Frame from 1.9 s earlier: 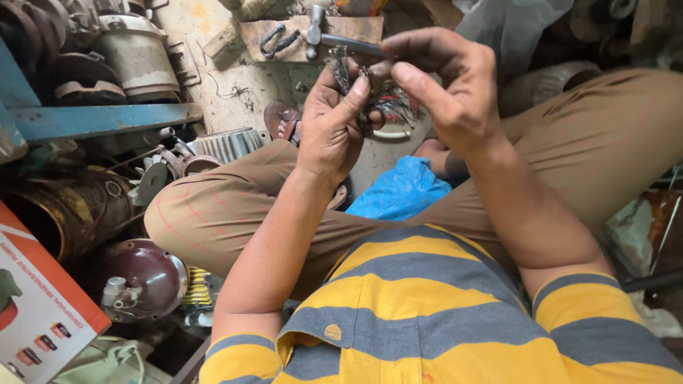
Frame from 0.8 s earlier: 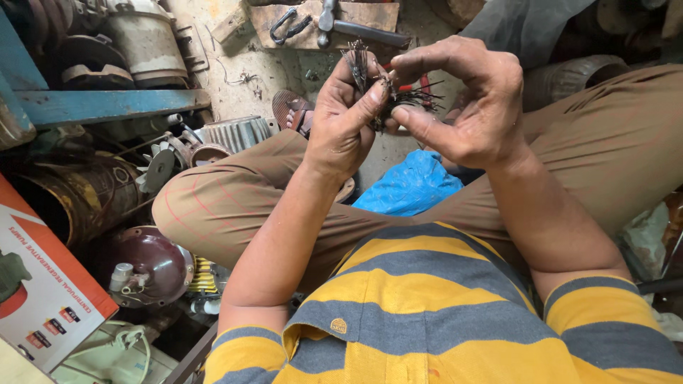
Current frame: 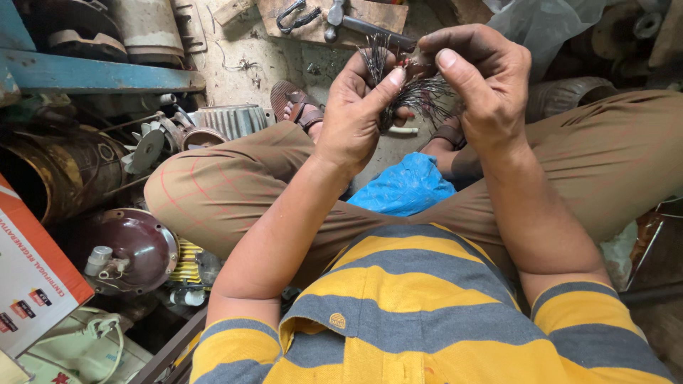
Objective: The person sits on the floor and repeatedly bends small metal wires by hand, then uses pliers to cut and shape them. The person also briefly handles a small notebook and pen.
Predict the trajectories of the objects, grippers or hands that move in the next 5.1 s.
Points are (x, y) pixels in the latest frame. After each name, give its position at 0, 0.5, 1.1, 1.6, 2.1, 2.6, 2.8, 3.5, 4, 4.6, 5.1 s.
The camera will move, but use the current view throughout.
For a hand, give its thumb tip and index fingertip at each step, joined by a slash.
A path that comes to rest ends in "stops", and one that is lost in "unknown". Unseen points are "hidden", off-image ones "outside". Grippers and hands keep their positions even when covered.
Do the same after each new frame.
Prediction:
bundle of dark metal wires: (403, 90) (404, 89) (400, 86) (399, 86) (403, 85) (403, 94) (405, 92) (407, 86) (404, 75) (400, 72) (414, 75)
left hand: (397, 74)/(396, 60) (404, 76)/(397, 65) (406, 81)/(399, 71) (403, 82)/(396, 71) (407, 85)/(395, 76) (402, 89)/(393, 76) (404, 89)/(393, 76) (412, 86)/(402, 76) (419, 80)/(408, 69) (418, 79)/(408, 61) (406, 77)/(413, 62)
right hand: (446, 56)/(431, 48) (444, 66)/(438, 55) (436, 75)/(441, 56) (427, 81)/(434, 58) (432, 78)/(435, 65) (434, 78)/(430, 69) (432, 79)/(429, 68) (401, 122)/(432, 55) (431, 72)/(445, 55) (435, 68)/(443, 39) (436, 70)/(448, 49)

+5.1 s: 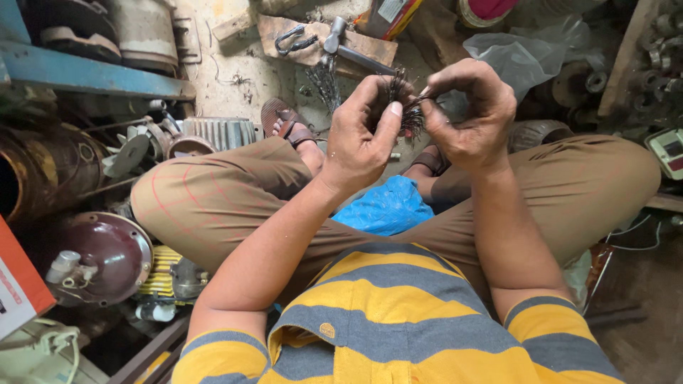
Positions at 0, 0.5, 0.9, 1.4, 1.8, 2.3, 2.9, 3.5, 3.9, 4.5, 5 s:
left hand: (399, 105)/(406, 93) (395, 112)/(404, 99) (392, 115)/(402, 103) (390, 111)/(397, 82) (396, 113)/(404, 83) (397, 115)/(404, 86) (387, 106)/(397, 86) (396, 122)/(395, 91) (397, 114)/(398, 83) (398, 117)/(402, 78) (388, 120)/(388, 81)
right hand: (425, 101)/(437, 85) (424, 115)/(423, 81) (423, 117)/(422, 86) (411, 112)/(427, 96) (410, 103)/(422, 91) (408, 105)/(417, 86) (413, 106)/(435, 102) (425, 106)/(455, 90) (418, 102)/(444, 99) (414, 114)/(416, 97) (409, 115)/(420, 107)

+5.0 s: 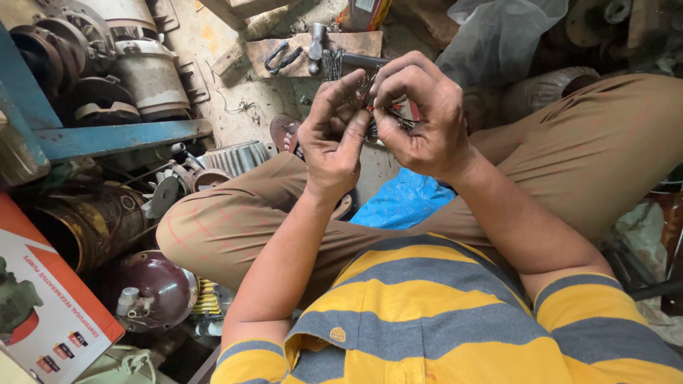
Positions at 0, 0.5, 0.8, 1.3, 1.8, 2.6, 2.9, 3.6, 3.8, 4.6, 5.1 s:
bundle of dark metal wires: (370, 105) (367, 104) (370, 103) (376, 98) (379, 99) (389, 96) (388, 100) (386, 124) (396, 122) (391, 123) (386, 125)
left hand: (366, 116)/(356, 78) (365, 113)/(364, 90) (367, 112)/(366, 86) (373, 109)/(373, 83) (376, 108)/(377, 80) (381, 110)/(387, 80) (379, 114)/(384, 80) (372, 120)/(376, 79) (386, 111)/(388, 99) (375, 109)/(375, 100) (365, 105)/(365, 98)
right hand: (379, 109)/(385, 99) (375, 101)/(390, 83) (377, 100)/(393, 76) (383, 96)/(391, 69) (383, 95)/(394, 75) (387, 98)/(381, 63) (384, 99)/(372, 55) (395, 109)/(417, 101) (399, 104)/(427, 96) (406, 101)/(414, 93) (401, 92)/(406, 80)

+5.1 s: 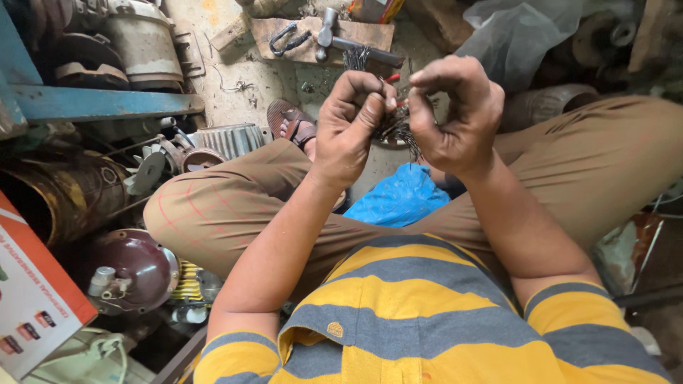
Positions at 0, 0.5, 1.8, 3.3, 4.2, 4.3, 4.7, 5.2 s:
bundle of dark metal wires: (397, 122) (391, 125) (395, 124) (409, 101) (385, 119) (387, 117) (401, 116) (403, 129)
left hand: (378, 99)/(378, 92) (367, 101)/(370, 95) (381, 108)/(383, 101) (396, 105)/(397, 78) (362, 86)/(350, 61) (362, 86)/(352, 61) (377, 123)/(360, 62) (377, 128)/(369, 82)
right hand: (417, 90)/(425, 78) (406, 96)/(411, 78) (413, 97)/(405, 89) (423, 68)/(440, 48) (396, 94)/(431, 89) (399, 91)/(435, 85) (410, 87)/(442, 66) (414, 108)/(452, 93)

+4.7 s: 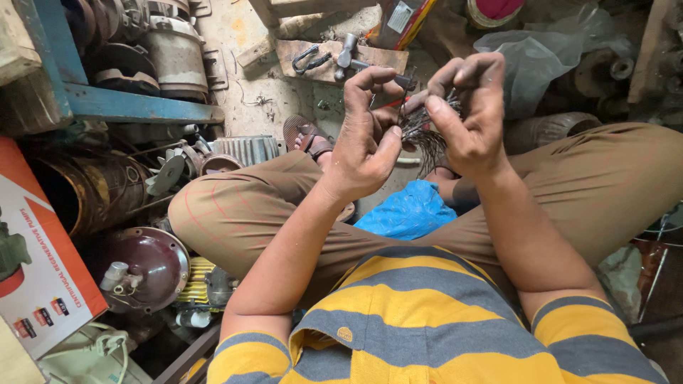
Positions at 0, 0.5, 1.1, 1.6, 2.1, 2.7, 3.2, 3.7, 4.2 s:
bundle of dark metal wires: (420, 128) (424, 138) (414, 137) (411, 142) (414, 139) (417, 140) (430, 141) stops
left hand: (397, 134)/(386, 77) (398, 137)/(394, 94) (397, 108)/(400, 89) (387, 92)/(388, 86) (399, 104)/(399, 92) (398, 120)/(399, 115) (407, 143)/(408, 125) (405, 141)/(405, 136) (412, 137)/(416, 127)
right hand: (431, 101)/(461, 84) (435, 119)/(471, 107) (433, 116)/(463, 100) (420, 137)/(453, 124) (437, 117)/(446, 81) (430, 125)/(447, 85) (405, 145)/(452, 98) (409, 141)/(452, 99) (411, 135)/(435, 125)

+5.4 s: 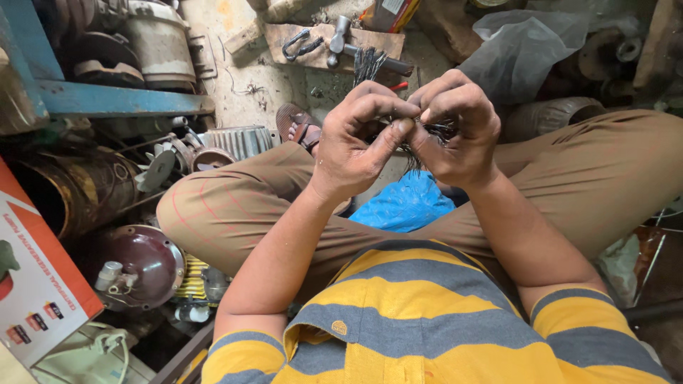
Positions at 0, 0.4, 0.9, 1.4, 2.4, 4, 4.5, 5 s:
bundle of dark metal wires: (420, 132) (431, 112) (415, 107) (425, 115) (419, 64) (317, 46) (327, 46) (388, 48)
left hand: (407, 125)/(411, 114) (407, 130)/(392, 76) (402, 128)/(401, 107) (410, 136)/(399, 122) (435, 82)/(410, 44) (342, 28)/outside (332, 18)/outside (410, 28)/(414, 15)
right hand: (407, 123)/(432, 117) (417, 103)/(451, 87) (409, 153)/(419, 67) (419, 133)/(418, 117) (420, 99)/(422, 79) unknown

